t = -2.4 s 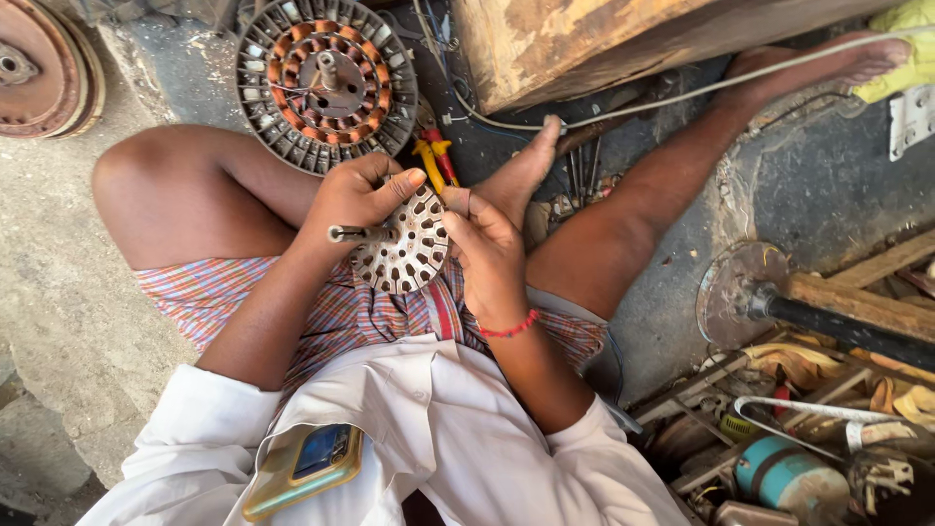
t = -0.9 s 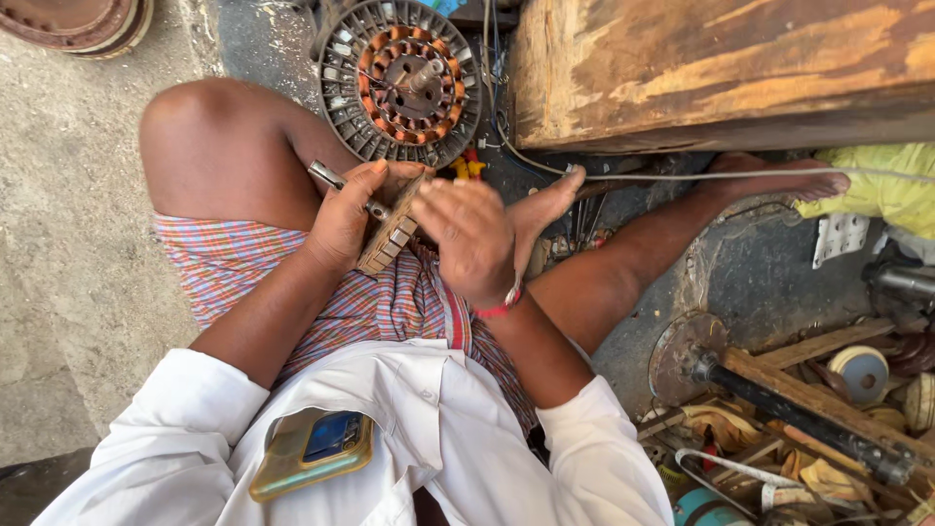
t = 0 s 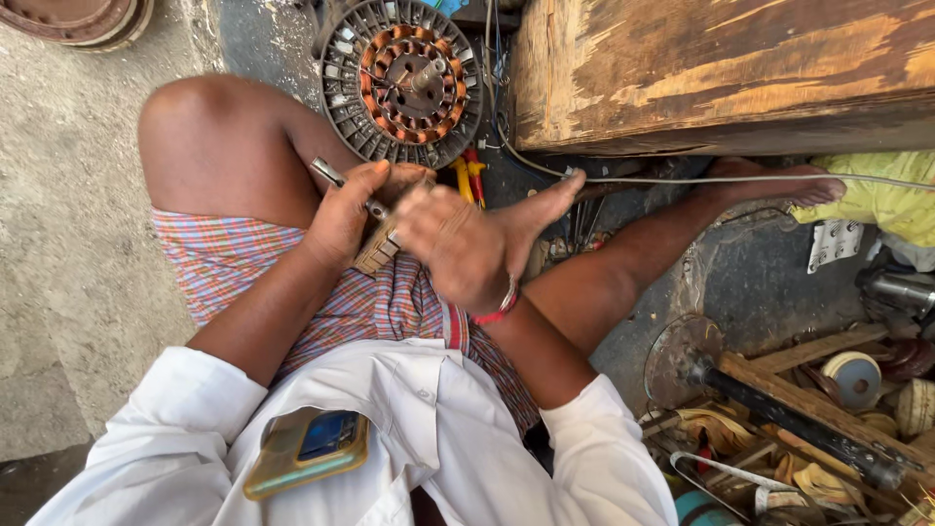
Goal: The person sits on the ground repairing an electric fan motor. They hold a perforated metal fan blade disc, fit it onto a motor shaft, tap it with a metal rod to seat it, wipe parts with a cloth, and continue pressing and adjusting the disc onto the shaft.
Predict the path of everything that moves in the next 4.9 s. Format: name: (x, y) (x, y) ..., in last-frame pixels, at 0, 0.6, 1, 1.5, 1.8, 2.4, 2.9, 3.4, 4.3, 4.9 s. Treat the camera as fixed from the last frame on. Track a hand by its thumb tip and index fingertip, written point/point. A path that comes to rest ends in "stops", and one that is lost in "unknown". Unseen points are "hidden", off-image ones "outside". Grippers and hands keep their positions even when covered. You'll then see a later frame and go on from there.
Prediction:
right hand: (429, 224)/(405, 212) (431, 230)/(407, 221) (430, 217)/(417, 204) (432, 231)/(405, 222) (449, 204)/(445, 194) (451, 202)/(442, 190) (433, 212)/(416, 201) (423, 230)/(404, 217) (433, 220)/(413, 205) (427, 221)/(413, 207)

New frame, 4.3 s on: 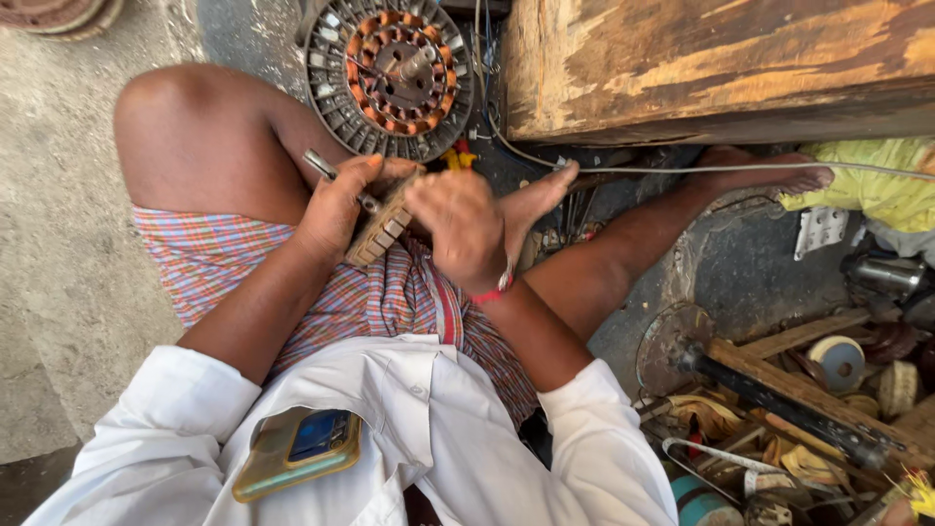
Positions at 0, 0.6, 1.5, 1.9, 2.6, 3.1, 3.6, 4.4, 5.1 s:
right hand: (427, 215)/(407, 200) (422, 216)/(407, 201) (428, 209)/(412, 194) (414, 228)/(398, 212) (420, 224)/(400, 212) (442, 198)/(421, 180) (415, 236)/(398, 226) (426, 214)/(410, 199) (433, 215)/(411, 201)

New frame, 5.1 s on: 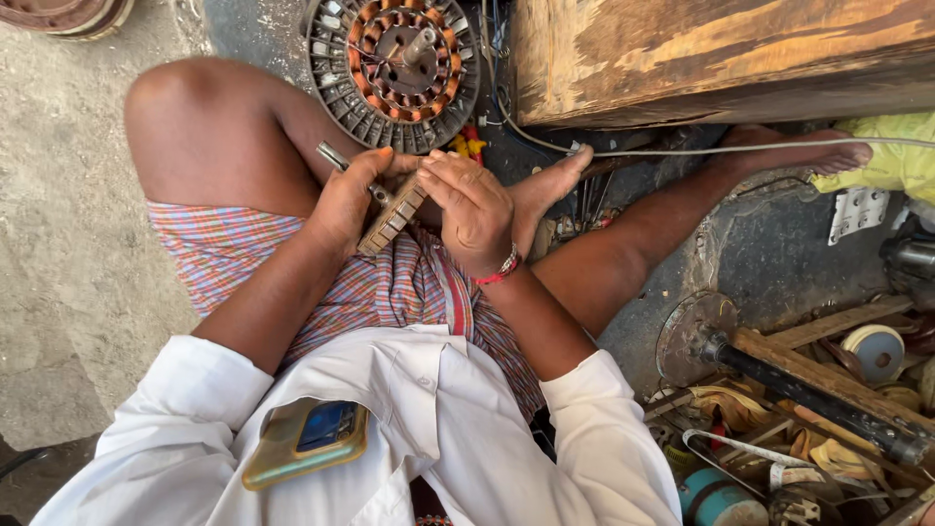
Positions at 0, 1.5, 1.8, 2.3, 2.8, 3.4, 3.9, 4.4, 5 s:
slotted metal disc with shaft: (392, 213) (389, 214) (386, 212) (394, 218) (387, 225) (388, 230) (390, 231) (423, 217) (442, 221)
left hand: (383, 153)/(416, 166) (378, 157)/(415, 165) (375, 157)/(414, 164) (381, 156)/(419, 163) (380, 169)/(417, 179) (378, 168)/(411, 182) (381, 173)/(413, 189) (402, 158)/(442, 170) (431, 183)/(460, 149)
right hand: (437, 202)/(414, 187) (422, 211)/(405, 204) (420, 219)/(400, 207) (445, 196)/(424, 179) (430, 225)/(412, 217) (453, 209)/(433, 192) (441, 219)/(421, 208) (507, 206)/(514, 187) (469, 199)/(451, 174)

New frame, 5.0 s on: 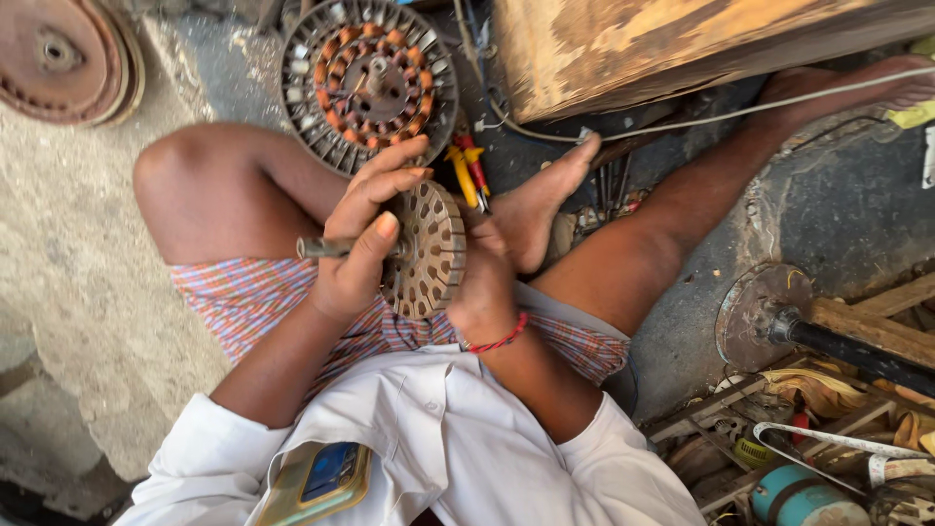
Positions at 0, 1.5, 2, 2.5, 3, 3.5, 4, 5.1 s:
slotted metal disc with shaft: (424, 250) (392, 234) (390, 238) (388, 236) (386, 231) (387, 240) (387, 228) (387, 240)
left hand: (388, 221)/(421, 177) (388, 172)/(431, 172) (390, 181)/(428, 177) (388, 189)/(423, 174) (388, 187)/(423, 174) (389, 190)/(426, 175) (386, 184)/(420, 173) (387, 192)/(421, 176)
right hand: (457, 218)/(435, 196) (409, 254)/(388, 244) (419, 236)/(395, 227) (407, 239)/(388, 233) (402, 256)/(382, 245) (413, 233)/(388, 223) (395, 261)/(381, 250) (414, 223)/(389, 218)

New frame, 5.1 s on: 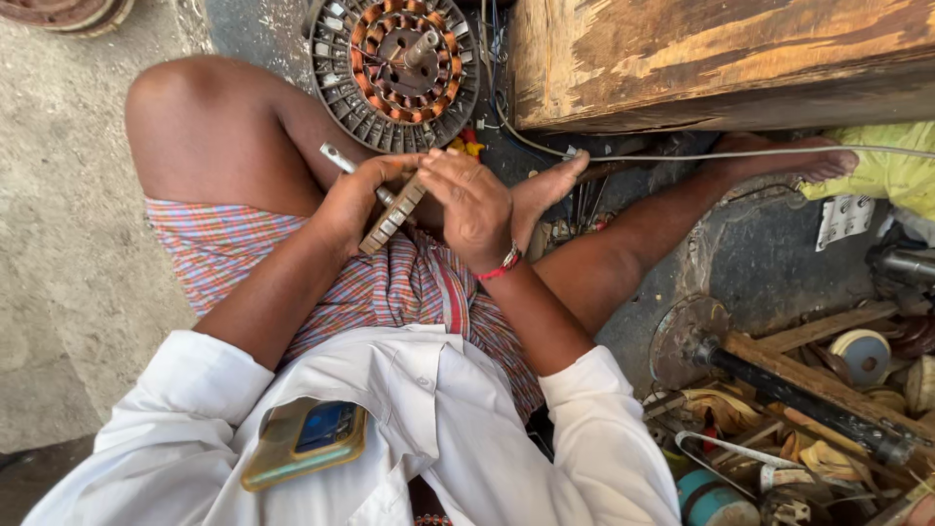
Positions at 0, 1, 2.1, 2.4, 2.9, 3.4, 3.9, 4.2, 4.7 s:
right hand: (434, 196)/(410, 187) (443, 197)/(418, 189) (432, 219)/(411, 210) (436, 219)/(416, 207) (448, 202)/(427, 190) (418, 229)/(403, 218) (427, 207)/(415, 197) (432, 212)/(409, 199) (420, 226)/(406, 216)

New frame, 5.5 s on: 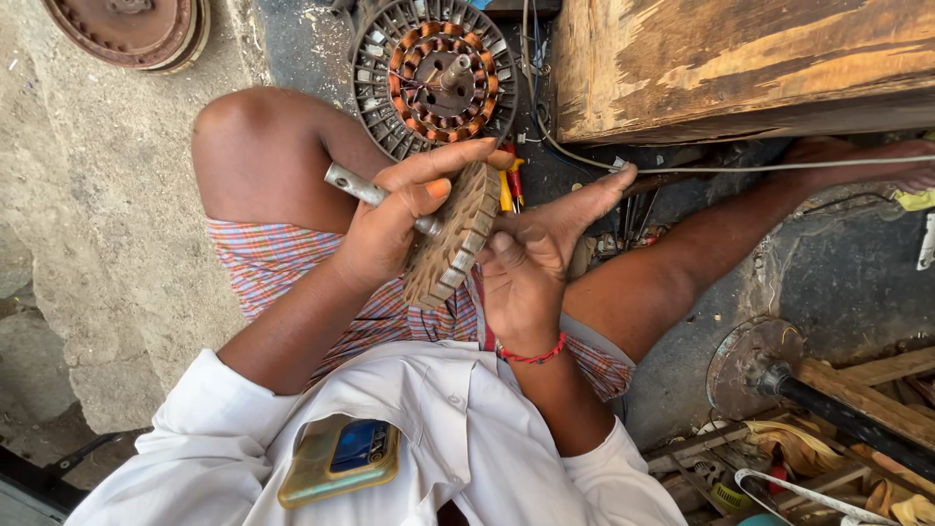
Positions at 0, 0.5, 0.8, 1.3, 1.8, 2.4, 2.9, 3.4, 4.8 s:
slotted metal disc with shaft: (450, 237) (473, 216) (493, 206) (438, 212) (435, 220) (425, 217) (427, 220) (428, 210) (413, 227)
left hand: (440, 186)/(490, 145) (469, 184)/(486, 128) (503, 176)/(484, 135) (437, 179)/(445, 176) (435, 187)/(458, 183) (437, 178)/(462, 182) (438, 178)/(459, 187) (439, 180)/(453, 197) (438, 181)/(445, 201)
right hand: (504, 239)/(503, 220) (492, 227)/(491, 195) (516, 220)/(521, 196) (485, 220)/(482, 213) (436, 254)/(418, 247) (436, 247)/(420, 236) (438, 238)/(425, 227) (425, 253)/(408, 240) (423, 239)/(405, 229)

